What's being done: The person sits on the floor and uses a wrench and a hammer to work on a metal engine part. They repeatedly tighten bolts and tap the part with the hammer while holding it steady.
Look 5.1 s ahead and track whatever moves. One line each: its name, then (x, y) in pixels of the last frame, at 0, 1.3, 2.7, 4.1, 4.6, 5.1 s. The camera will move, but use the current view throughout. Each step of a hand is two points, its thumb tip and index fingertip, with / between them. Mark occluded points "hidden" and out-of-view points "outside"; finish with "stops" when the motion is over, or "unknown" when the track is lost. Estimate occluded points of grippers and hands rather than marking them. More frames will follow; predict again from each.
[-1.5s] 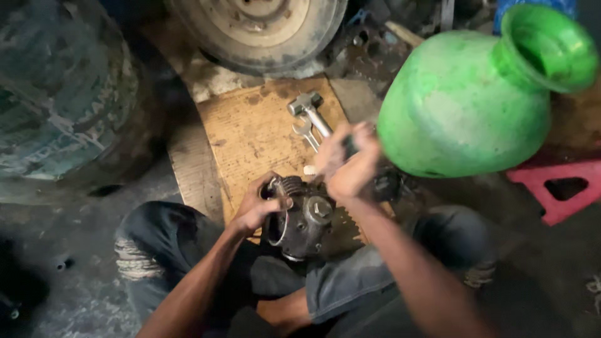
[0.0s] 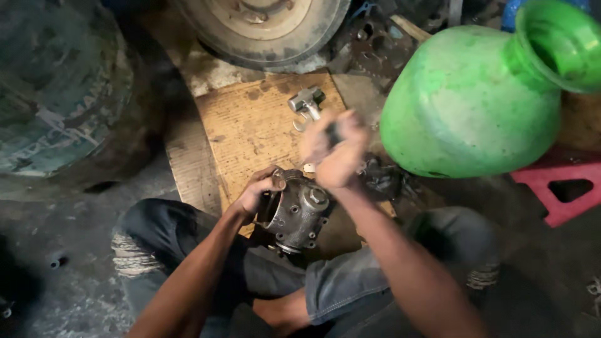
finned metal engine cylinder head: (296, 212) (263, 179) (268, 176) (267, 174) (271, 179) (265, 179)
flat steel scraper blade: (317, 158) (315, 156) (319, 148) (300, 147) (311, 151) (321, 138)
left hand: (279, 185)/(283, 183) (256, 136)/(242, 138) (261, 132)/(238, 132) (258, 133)/(242, 134) (258, 135)/(240, 137) (253, 135)/(238, 139)
right hand: (350, 120)/(325, 151) (329, 168)/(314, 147) (325, 155)/(320, 149) (310, 150)/(311, 148) (316, 149)/(311, 147) (318, 148)/(315, 147)

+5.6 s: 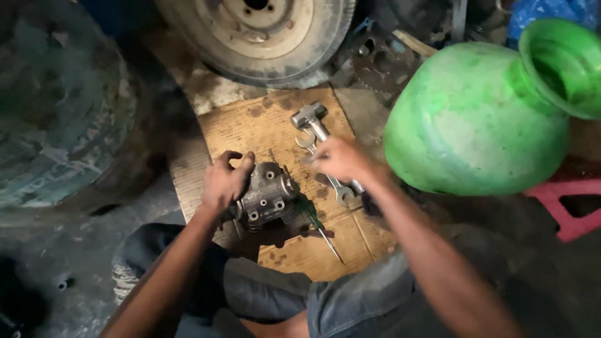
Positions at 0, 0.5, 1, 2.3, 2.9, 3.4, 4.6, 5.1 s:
finned metal engine cylinder head: (265, 196) (263, 196) (273, 190) (279, 195) (257, 181) (270, 188) (264, 181) (265, 183)
flat steel scraper blade: (313, 160) (296, 170) (339, 151) (312, 153) (301, 160) (336, 149) (323, 119) (313, 131)
left hand: (252, 152)/(237, 155) (253, 153)/(236, 150) (290, 177)/(297, 142) (248, 218)/(285, 149) (217, 151)/(237, 147) (262, 161)/(253, 158) (259, 143)/(243, 156) (259, 146)/(243, 152)
right hand: (309, 166)/(306, 162) (306, 171)/(303, 167) (341, 157)/(334, 140) (301, 160)/(299, 160) (303, 154)/(288, 153) (396, 95)/(365, 132) (360, 80)/(339, 113) (344, 73)/(328, 111)

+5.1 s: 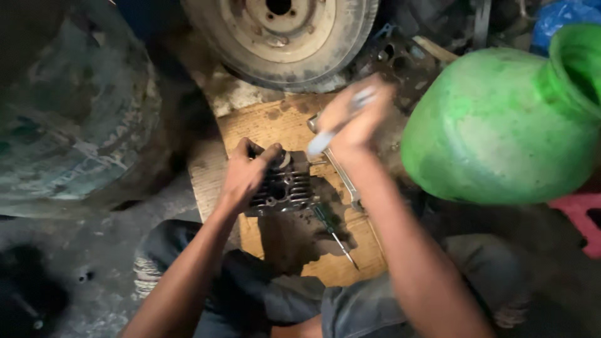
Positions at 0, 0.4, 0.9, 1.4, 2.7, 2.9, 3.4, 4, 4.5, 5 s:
finned metal engine cylinder head: (280, 183) (289, 185) (285, 186) (283, 183) (284, 193) (279, 189) (282, 197) (284, 199) (289, 199) (289, 192)
flat steel scraper blade: (331, 132) (342, 126) (348, 148) (341, 140) (342, 133) (338, 129) (331, 141) (319, 152) (323, 148) (322, 153)
left hand: (275, 146)/(259, 151) (286, 151)/(267, 156) (280, 149)/(262, 155) (278, 147)/(263, 156) (279, 158)/(261, 167) (275, 157)/(261, 164) (278, 163)/(261, 165) (280, 165)/(263, 166) (285, 167)/(266, 171) (283, 161)/(266, 165)
right hand: (364, 74)/(346, 112) (409, 75)/(369, 100) (418, 104)/(387, 119) (403, 97)/(369, 120) (386, 86)/(365, 100) (389, 81)/(365, 104) (377, 82)/(354, 104) (361, 77)/(343, 97) (363, 70)/(344, 94) (376, 82)/(354, 107)

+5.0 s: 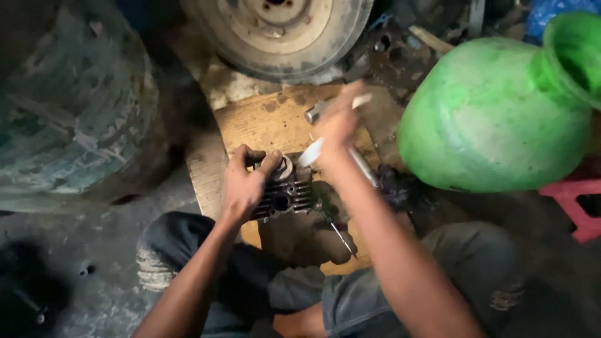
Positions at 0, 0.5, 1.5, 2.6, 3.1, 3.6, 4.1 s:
finned metal engine cylinder head: (283, 188) (279, 190) (270, 200) (275, 198) (272, 199) (257, 207) (256, 211)
flat steel scraper blade: (316, 149) (305, 155) (311, 147) (305, 156) (327, 154) (299, 173) (288, 183)
left hand: (276, 158)/(259, 162) (275, 160)/(258, 163) (267, 167)/(256, 166) (269, 167)/(257, 167) (271, 153)/(248, 170) (243, 168)/(234, 172) (243, 173)/(239, 177)
right hand: (367, 79)/(346, 103) (366, 81)/(347, 109) (363, 82)/(339, 89) (358, 94)/(344, 113) (372, 102)/(349, 119) (359, 118)/(334, 129) (346, 110)/(317, 131)

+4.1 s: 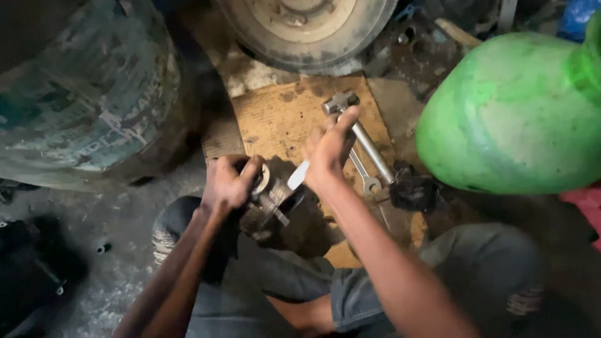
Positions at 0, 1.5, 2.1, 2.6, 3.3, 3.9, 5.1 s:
finned metal engine cylinder head: (269, 198) (276, 194) (296, 178) (305, 178) (304, 168) (308, 168) (309, 171)
flat steel scraper blade: (302, 172) (318, 152) (322, 158) (356, 140) (351, 121) (342, 118) (334, 134)
left hand: (258, 159)/(253, 163) (264, 153)/(256, 165) (309, 127)/(284, 135) (296, 119)/(285, 127) (296, 123)/(290, 119) (297, 124)/(291, 121) (300, 127)/(292, 123)
right hand: (367, 99)/(335, 120) (360, 88)/(336, 115) (390, 78)/(361, 106) (414, 81)/(379, 107) (396, 61)/(366, 96) (378, 56)/(353, 92) (384, 63)/(361, 101)

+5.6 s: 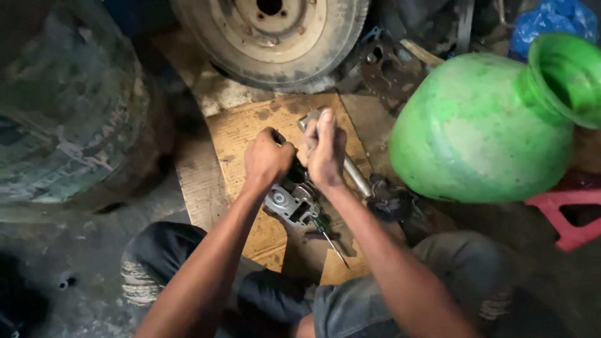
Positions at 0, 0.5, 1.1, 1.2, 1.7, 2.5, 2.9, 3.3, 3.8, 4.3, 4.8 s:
flat steel scraper blade: (313, 150) (326, 166) (332, 158) (333, 157) (339, 150) (326, 179) (320, 177) (315, 171) (308, 175) (316, 174) (316, 176)
left hand: (285, 146)/(275, 141) (289, 147)/(277, 137) (294, 145)/(286, 137) (292, 149)/(283, 141) (274, 145)/(267, 141) (291, 140)/(267, 153) (290, 142)/(260, 164) (293, 141)/(267, 149) (297, 145)/(266, 146) (295, 140)/(265, 143) (294, 145)/(267, 152)
right hand: (335, 113)/(322, 144) (383, 114)/(356, 136) (352, 122)/(330, 143) (322, 138)/(314, 145) (374, 120)/(340, 112) (343, 186)/(335, 168) (335, 205)/(323, 173) (329, 205)/(322, 171) (332, 196)/(317, 169) (333, 201)/(325, 171) (335, 205)/(323, 174)

